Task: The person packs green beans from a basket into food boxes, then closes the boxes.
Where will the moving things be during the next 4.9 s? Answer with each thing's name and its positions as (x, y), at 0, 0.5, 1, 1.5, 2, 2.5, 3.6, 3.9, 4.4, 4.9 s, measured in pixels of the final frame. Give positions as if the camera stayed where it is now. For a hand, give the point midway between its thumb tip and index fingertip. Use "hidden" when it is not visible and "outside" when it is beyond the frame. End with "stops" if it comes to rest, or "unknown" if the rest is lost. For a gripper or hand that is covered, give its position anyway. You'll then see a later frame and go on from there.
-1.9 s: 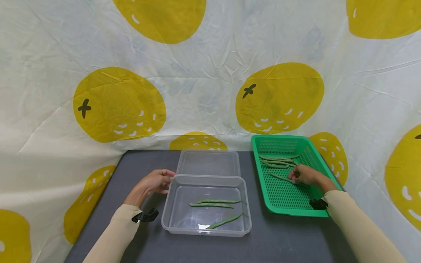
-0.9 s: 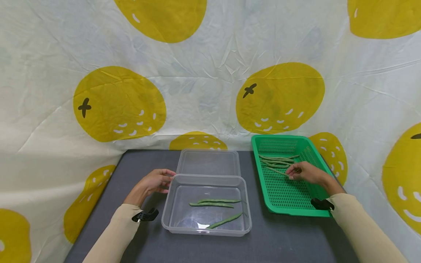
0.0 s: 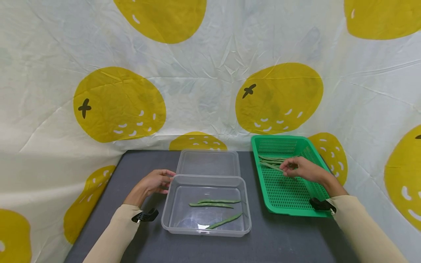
green bean: (278, 169) (271, 168) (263, 169) (254, 173) (245, 177) (232, 180) (217, 202) stops
right hand: (288, 172) (281, 171) (272, 173) (262, 177) (251, 179) (241, 183) (251, 177) (260, 171) (272, 164) (278, 162)

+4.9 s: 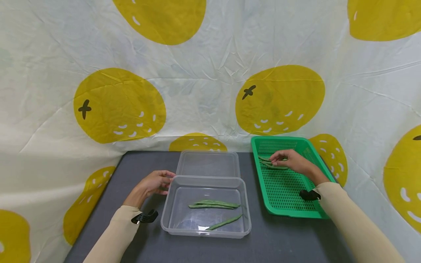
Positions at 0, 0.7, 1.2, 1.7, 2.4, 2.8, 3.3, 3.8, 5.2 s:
green bean: (276, 167) (276, 167) (277, 168) (279, 174) (281, 175) (281, 172) (285, 171) (275, 171) (244, 180)
right hand: (277, 163) (280, 165) (283, 167) (285, 171) (288, 177) (291, 174) (290, 172) (285, 174) (255, 184)

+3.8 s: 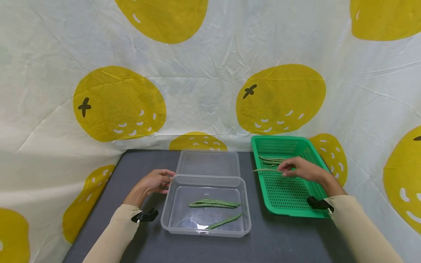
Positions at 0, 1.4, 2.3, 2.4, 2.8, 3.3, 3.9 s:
green bean: (275, 170) (244, 178) (222, 188) (219, 189) (214, 212) stops
right hand: (286, 174) (255, 183) (234, 192) (232, 192) (232, 190) (239, 187) (251, 175)

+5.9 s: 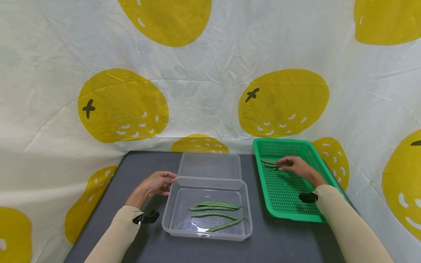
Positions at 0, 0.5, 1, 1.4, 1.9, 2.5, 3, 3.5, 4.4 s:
green bean: (280, 164) (281, 164) (280, 170) (281, 172) (282, 169) (282, 167) (282, 165) (282, 163) (270, 161)
right hand: (283, 166) (286, 167) (289, 170) (289, 172) (291, 172) (292, 171) (292, 170) (292, 168) (280, 166)

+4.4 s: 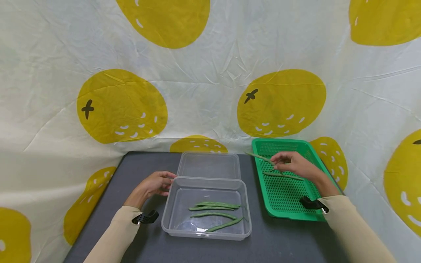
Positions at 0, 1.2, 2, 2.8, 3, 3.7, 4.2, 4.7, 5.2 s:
green bean: (268, 161) (228, 187) (214, 216) stops
right hand: (278, 166) (242, 191) (236, 196) (265, 175) (270, 173) (282, 170) (287, 173) (290, 175) (292, 177)

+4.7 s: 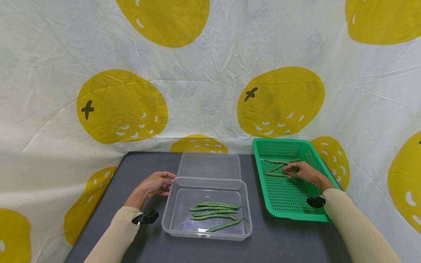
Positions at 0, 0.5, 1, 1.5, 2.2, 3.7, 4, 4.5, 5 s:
green bean: (284, 175) (285, 179) (285, 180) (284, 174) (280, 171) (263, 175) (258, 176) (249, 179) (239, 182)
right hand: (291, 174) (293, 177) (294, 181) (293, 177) (289, 175) (272, 179) (267, 181) (258, 183) (248, 187)

